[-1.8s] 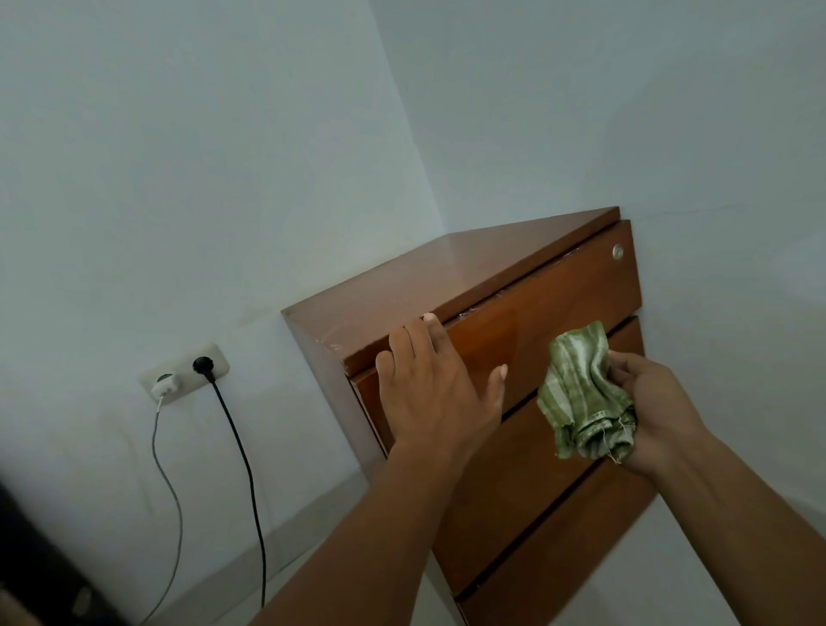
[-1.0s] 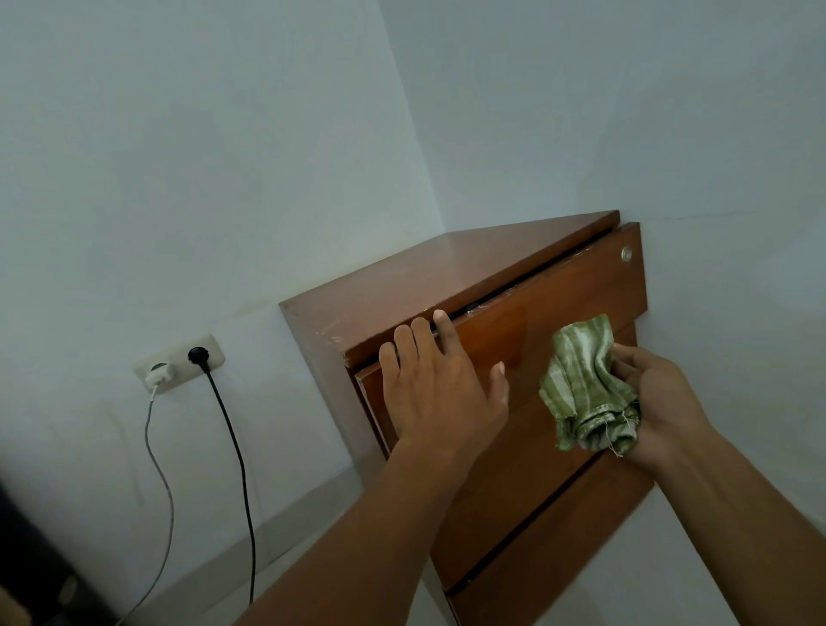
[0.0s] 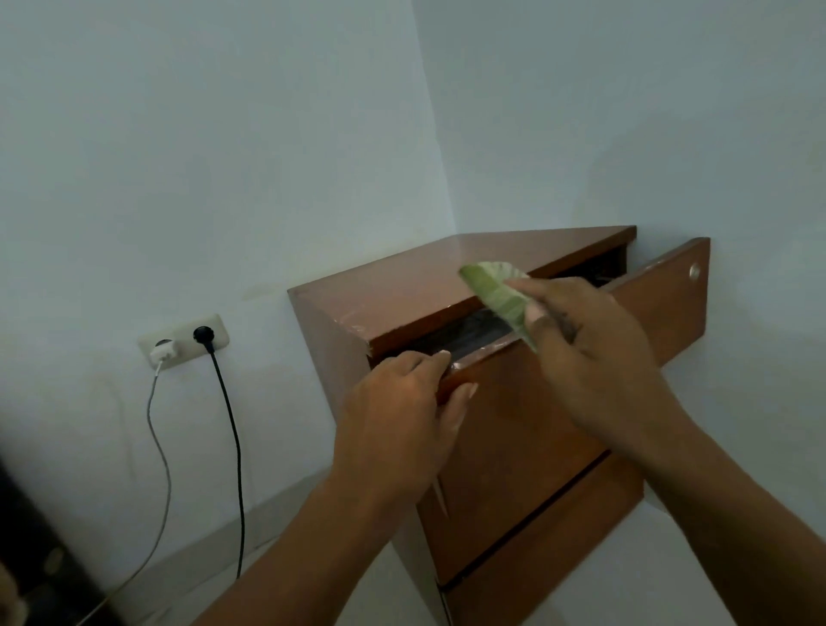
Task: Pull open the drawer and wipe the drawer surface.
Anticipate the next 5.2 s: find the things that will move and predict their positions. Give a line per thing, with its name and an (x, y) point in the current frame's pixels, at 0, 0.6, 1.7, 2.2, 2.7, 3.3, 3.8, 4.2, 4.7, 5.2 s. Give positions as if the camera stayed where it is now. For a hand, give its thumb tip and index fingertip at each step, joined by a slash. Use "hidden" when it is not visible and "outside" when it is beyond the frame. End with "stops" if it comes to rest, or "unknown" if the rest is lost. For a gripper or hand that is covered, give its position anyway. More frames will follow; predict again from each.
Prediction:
green striped cloth: (506, 297) (443, 372) (577, 296) (669, 244) (646, 243) (591, 321) (593, 304) (491, 316) (548, 270) (466, 360)
wooden drawer with silver lock: (568, 361) (568, 359) (550, 372) (568, 359) (547, 353) (520, 354) (501, 348) stops
left hand: (479, 381)/(455, 342) (460, 392)/(424, 356) (547, 359)/(548, 294) (591, 357)/(581, 278) (578, 355)/(573, 274) (540, 362)/(546, 280) (513, 314)/(503, 243) (467, 348)/(453, 260) (428, 385)/(420, 266) (441, 394)/(463, 279)
right hand: (531, 307)/(509, 274) (454, 376)/(428, 348) (589, 290)/(571, 283) (697, 238)/(678, 248) (663, 245)/(648, 250) (610, 323)/(600, 311) (584, 317)/(604, 294) (493, 344)/(498, 308) (540, 284)/(554, 252) (451, 375)/(460, 332)

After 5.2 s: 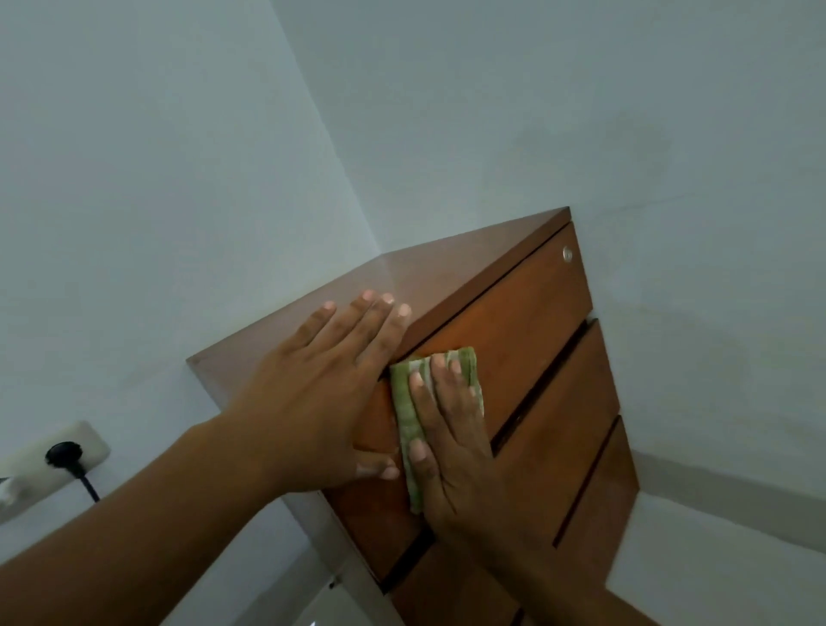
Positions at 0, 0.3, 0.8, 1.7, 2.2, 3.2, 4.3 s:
green striped cloth: (432, 407) (522, 302) (505, 434) (562, 378) (571, 457) (568, 478) (551, 460)
plain wooden drawer: (536, 458) (536, 458) (536, 458) (536, 458) (536, 458) (537, 517) (575, 513)
left hand: (412, 469)/(404, 299) (452, 427)/(457, 288) (433, 365)/(453, 303) (453, 458)/(468, 378) (506, 573)/(465, 498) (510, 554)/(414, 499) (501, 610)/(433, 508)
right hand: (417, 432)/(415, 371) (527, 296)/(543, 258) (521, 423)/(528, 383) (580, 362)/(580, 337) (582, 424)/(572, 396) (575, 448)/(563, 411) (543, 466)/(519, 475)

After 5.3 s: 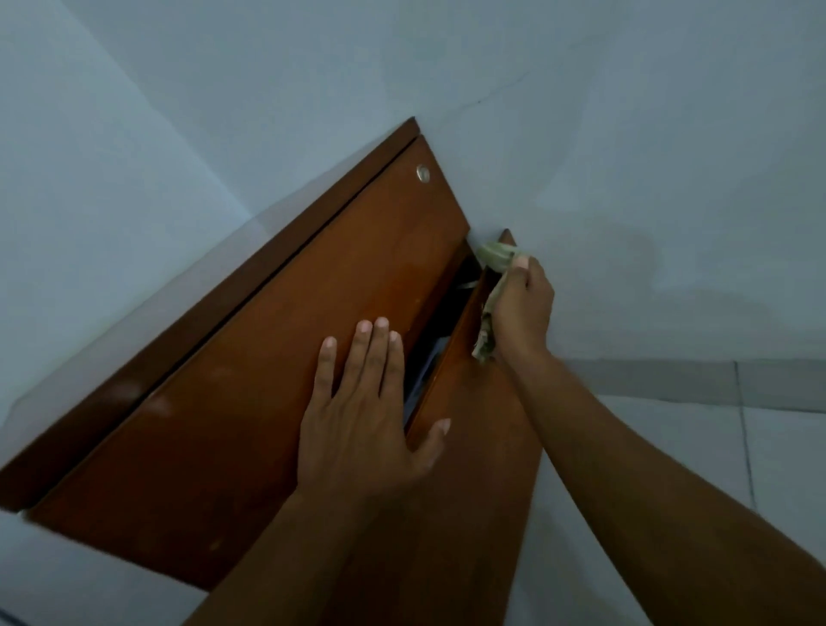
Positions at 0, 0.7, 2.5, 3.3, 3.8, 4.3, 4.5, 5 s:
green striped cloth: (494, 284) (433, 353) (443, 381) (454, 492) (391, 532) (463, 440) (391, 554) (474, 378)
left hand: (450, 416)/(393, 332) (433, 432)/(393, 339) (396, 412)/(381, 349) (353, 538)/(371, 452) (325, 593)/(334, 509) (344, 590)/(332, 510) (329, 593)/(339, 508) (366, 559)/(363, 484)
right hand: (527, 260)/(505, 256) (441, 376)/(417, 370) (437, 391)/(444, 349) (467, 489)/(479, 449) (360, 571)/(372, 504) (475, 434)/(490, 407) (393, 562)/(410, 506) (484, 389)/(487, 353)

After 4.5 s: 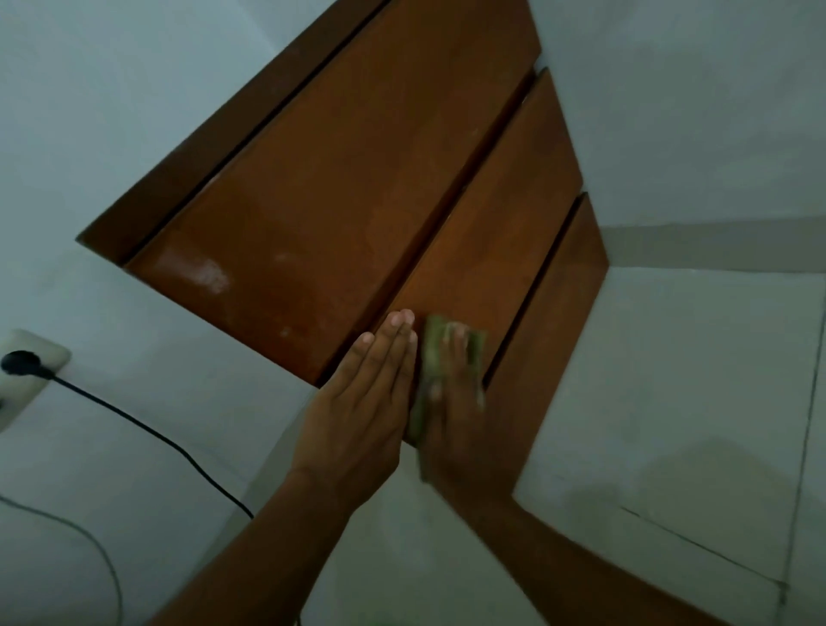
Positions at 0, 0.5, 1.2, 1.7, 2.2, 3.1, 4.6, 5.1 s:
green striped cloth: (445, 374) (532, 229) (567, 320) (561, 336) (584, 323) (523, 351) (588, 362) (573, 361)
plain wooden drawer: (532, 348) (532, 348) (532, 348) (531, 355) (555, 353) (555, 366) hidden (543, 342)
left hand: (394, 388)/(401, 323) (424, 372)/(421, 307) (560, 425)/(511, 373) (566, 393)/(489, 353) (561, 369)/(492, 338) (539, 540)/(487, 464) unknown
right hand: (446, 381)/(463, 336) (542, 240)/(549, 202) (579, 311)/(561, 287) (574, 324)/(555, 303) (597, 311)/(576, 287) (532, 368)/(510, 364) (601, 347)/(596, 329) unknown

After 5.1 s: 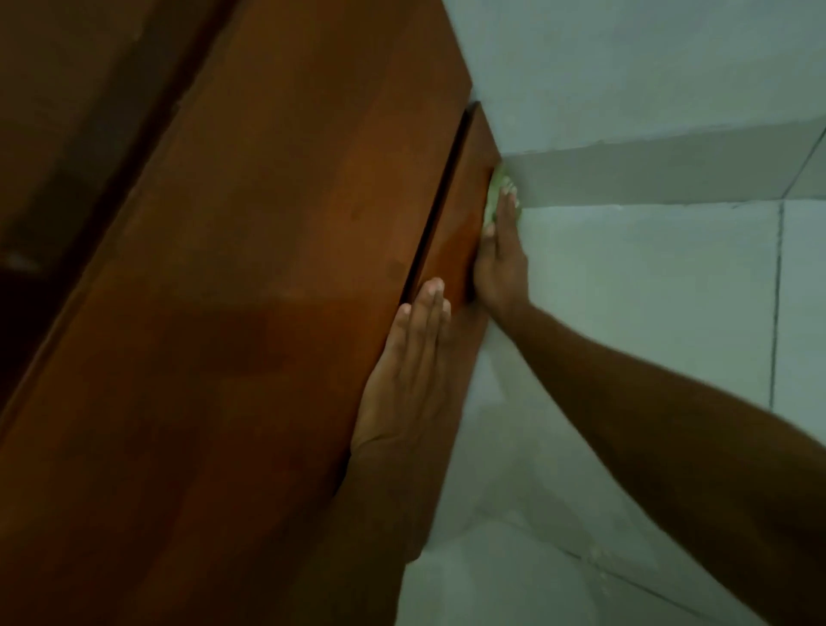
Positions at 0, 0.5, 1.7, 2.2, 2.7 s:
green striped cloth: (483, 360) (466, 357) outside outside (666, 234)

